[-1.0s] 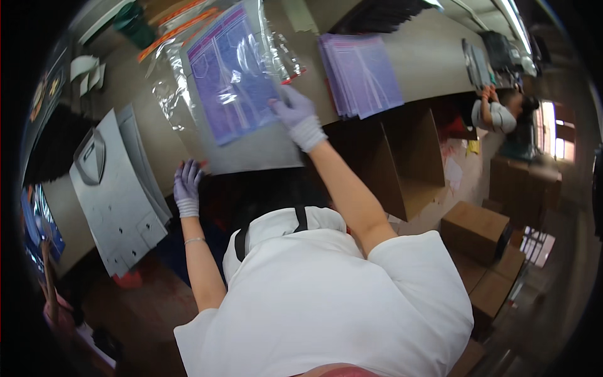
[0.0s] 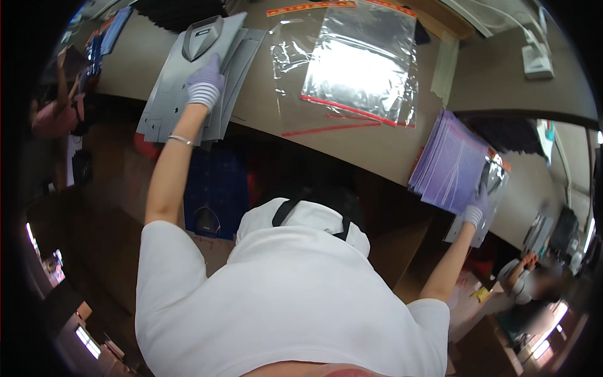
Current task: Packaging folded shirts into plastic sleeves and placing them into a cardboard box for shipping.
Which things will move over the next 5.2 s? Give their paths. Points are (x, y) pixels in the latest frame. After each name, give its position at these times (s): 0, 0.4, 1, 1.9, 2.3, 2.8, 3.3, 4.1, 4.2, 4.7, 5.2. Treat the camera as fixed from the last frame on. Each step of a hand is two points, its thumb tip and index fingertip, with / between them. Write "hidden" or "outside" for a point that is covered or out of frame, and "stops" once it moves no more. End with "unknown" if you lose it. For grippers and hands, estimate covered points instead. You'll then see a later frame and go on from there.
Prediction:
gray folded shirt with dark collar: (187, 80) (303, 129) (423, 200) (378, 207) (343, 198) (347, 176) (357, 167) (351, 171) stops
clear plastic sleeve with red strip: (311, 75) (311, 75) (317, 67) (301, 65) (300, 58) (319, 57) (317, 65) (311, 63) (312, 64) (310, 71) (309, 70)
left hand: (218, 75)/(215, 60) (302, 59)/outside (318, 102)/(318, 102) (309, 92)/(303, 91) (295, 83)/(292, 83) (292, 103)/(289, 97) (276, 103)/(272, 96) (269, 108)/(266, 104) (271, 108)/(267, 105) (274, 111)/(274, 106) (273, 114)/(269, 110)
right hand: (475, 191)/(482, 182) (297, 154)/(323, 123) (408, 267)/(416, 262) (426, 252)/(430, 242) (399, 236)/(402, 220) (388, 225)/(393, 211) (389, 220)/(392, 213) (383, 223)/(389, 213) (381, 223)/(387, 213) (380, 225)/(385, 218) (379, 227)/(385, 220)

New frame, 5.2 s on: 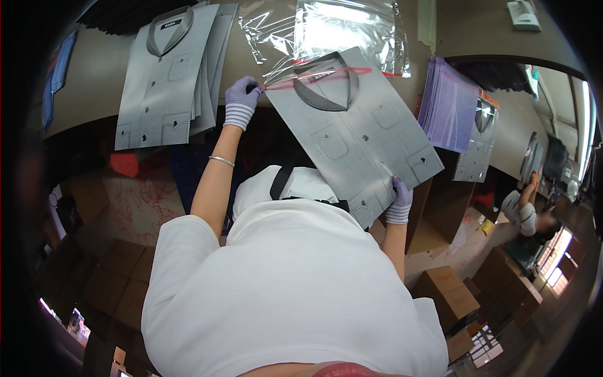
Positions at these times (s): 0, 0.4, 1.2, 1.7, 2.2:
gray folded shirt with dark collar: (356, 132) (364, 122) (342, 98) (339, 95) (337, 102)
clear plastic sleeve with red strip: (290, 36) (308, 34) (312, 21) (331, 25) (331, 34)
left hand: (261, 88)/(256, 85) (286, 97)/(283, 94) (284, 62)/(275, 63) (284, 92)/(278, 93) (281, 80)/(277, 82)
right hand: (397, 178)/(398, 170) (394, 171)/(395, 164) (369, 38)/(376, 37) (383, 53)/(384, 49) (380, 62)/(381, 57)

